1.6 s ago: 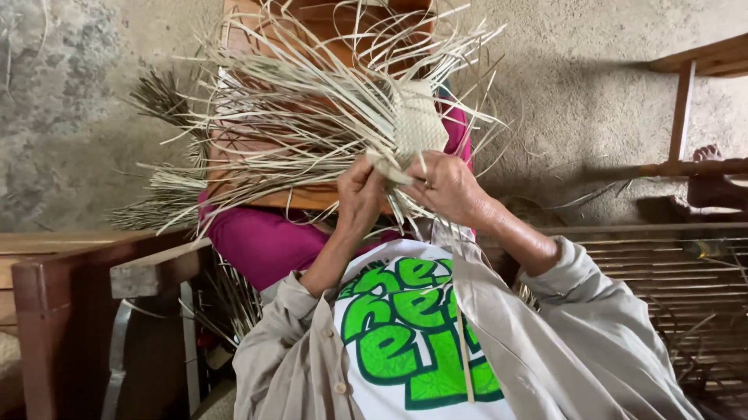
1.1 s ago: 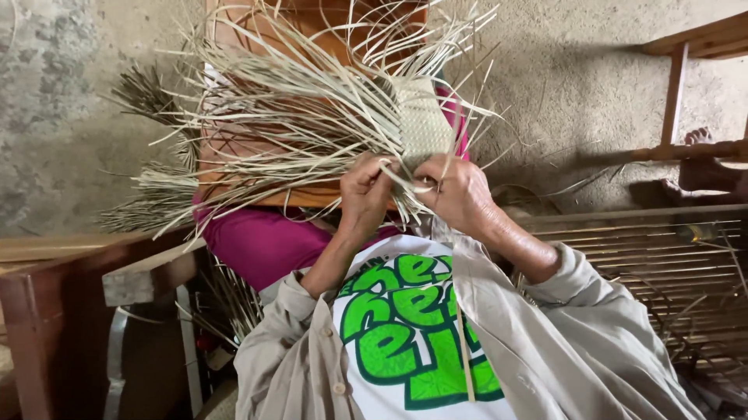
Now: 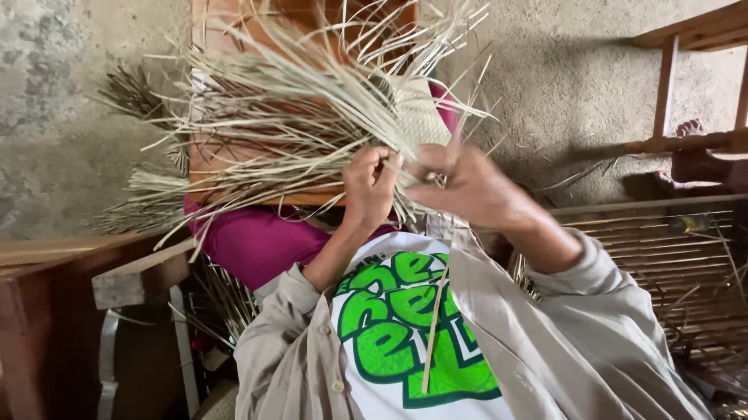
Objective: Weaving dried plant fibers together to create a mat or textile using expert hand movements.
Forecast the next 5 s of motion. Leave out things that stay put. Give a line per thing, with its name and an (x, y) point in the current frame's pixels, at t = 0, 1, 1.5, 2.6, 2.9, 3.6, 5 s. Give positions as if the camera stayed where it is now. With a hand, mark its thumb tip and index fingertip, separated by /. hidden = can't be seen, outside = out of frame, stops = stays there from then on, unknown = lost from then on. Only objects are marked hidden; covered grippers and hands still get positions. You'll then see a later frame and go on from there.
pale woven piece with loose fiber ends: (414, 119) (402, 112) (395, 117) (412, 126) (412, 127) (401, 129) (395, 126)
left hand: (395, 158)/(398, 160) (399, 161)/(397, 155) (407, 172)/(393, 180) (396, 155)/(389, 159) (394, 158)/(387, 157) (360, 166)/(355, 187) (375, 138)/(370, 159)
right hand: (405, 197)/(411, 189) (397, 161)/(393, 151) (373, 151)/(374, 135) (469, 119)/(442, 164) (407, 196)/(413, 210) (393, 188)/(398, 209) (360, 253)/(331, 225)

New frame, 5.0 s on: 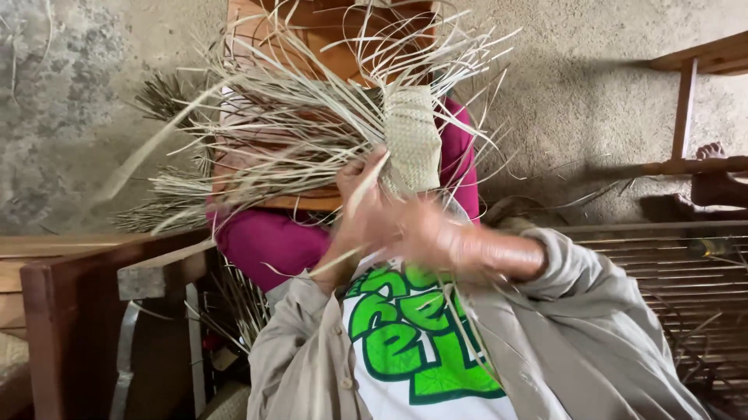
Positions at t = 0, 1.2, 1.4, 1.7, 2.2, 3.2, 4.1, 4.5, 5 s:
pale woven piece with loose fiber ends: (409, 135) (416, 139) (419, 126) (417, 123) (419, 133) (433, 131) (434, 129) (433, 134) (422, 123)
left hand: (390, 146)/(384, 167) (390, 186)/(390, 181) (396, 187)/(395, 187) (393, 181)/(393, 180) (391, 177)/(394, 174) (416, 180)/(411, 177) (415, 175)/(416, 177) (411, 176)/(410, 181) (421, 176)/(416, 166)
right hand: (370, 254)/(345, 226) (425, 165)/(422, 153) (387, 181)/(390, 176) (379, 180)/(387, 178) (390, 198)/(393, 192) (424, 178)/(408, 178) (427, 193)/(428, 179) (435, 193)/(446, 193) (408, 170)/(397, 166)

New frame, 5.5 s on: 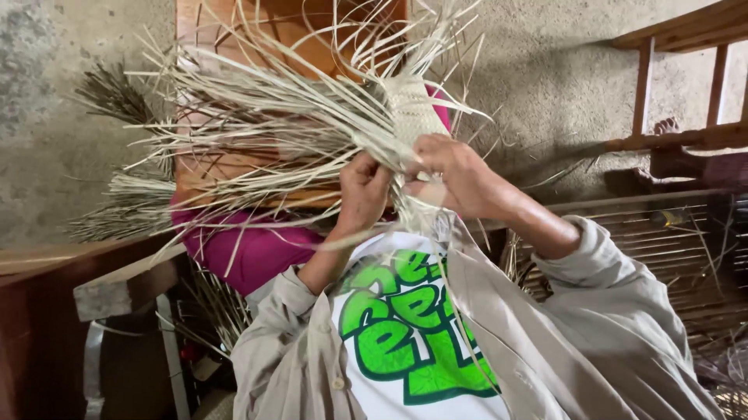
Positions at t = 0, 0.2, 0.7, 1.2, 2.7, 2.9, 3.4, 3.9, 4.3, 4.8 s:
pale woven piece with loose fiber ends: (409, 119) (413, 119) (410, 110) (402, 101) (413, 128) (412, 126) (408, 124) (404, 125) (397, 104) (398, 98)
left hand: (392, 160)/(394, 172) (399, 158)/(398, 164) (401, 164)/(396, 167) (398, 158)/(397, 157) (312, 83)/(313, 86) (270, 85)/(241, 82) (387, 164)/(379, 172) (378, 156)/(379, 161) (380, 140)/(376, 149) (390, 136)/(380, 151)
right hand: (402, 189)/(412, 188) (433, 172)/(427, 160) (408, 160)/(389, 162) (395, 157)/(400, 149) (406, 200)/(408, 216) (403, 192)/(402, 209) (391, 185)/(398, 207) (437, 200)/(452, 178) (392, 148)/(383, 140) (382, 154)/(385, 144)

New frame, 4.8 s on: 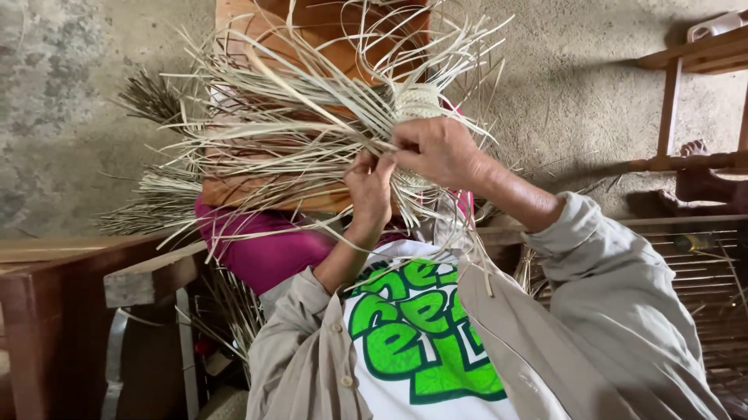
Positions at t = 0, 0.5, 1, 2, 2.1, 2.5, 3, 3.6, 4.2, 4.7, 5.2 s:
pale woven piece with loose fiber ends: (414, 112) (409, 129) (416, 133) (415, 124) (417, 121) (413, 113) (419, 125) (424, 129) (420, 117) (422, 124) (421, 125)
left hand: (405, 148)/(395, 162) (372, 163)/(376, 163) (378, 243)/(433, 226) (396, 184)/(394, 184) (397, 182)/(397, 178) (388, 173)/(388, 167) (394, 168)/(395, 168) (406, 171)/(408, 172) (403, 177)/(402, 181) (407, 166)/(409, 173) (413, 169)/(413, 166)
right hand: (396, 165)/(400, 155) (420, 147)/(413, 134) (427, 153)/(427, 146) (405, 167)/(403, 168) (389, 176)/(386, 174) (373, 168)/(384, 166) (403, 180)/(403, 181) (421, 184)/(421, 181) (405, 178)/(400, 168) (425, 176)/(415, 175) (420, 172)/(413, 176)

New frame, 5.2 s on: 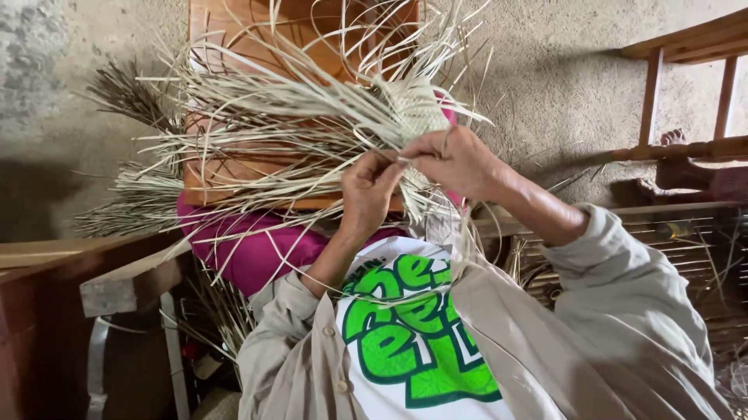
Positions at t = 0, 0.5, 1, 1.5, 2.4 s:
pale woven piece with loose fiber ends: (413, 118) (407, 102) (397, 97) (411, 113) (407, 120)
left hand: (405, 164)/(405, 160) (399, 164)/(399, 163) (408, 164)/(402, 178) (393, 165)/(396, 170) (414, 168)/(413, 174)
right hand: (413, 167)/(406, 171) (399, 146)/(407, 151) (374, 156)/(377, 150) (407, 175)/(408, 179) (405, 151)/(414, 146)

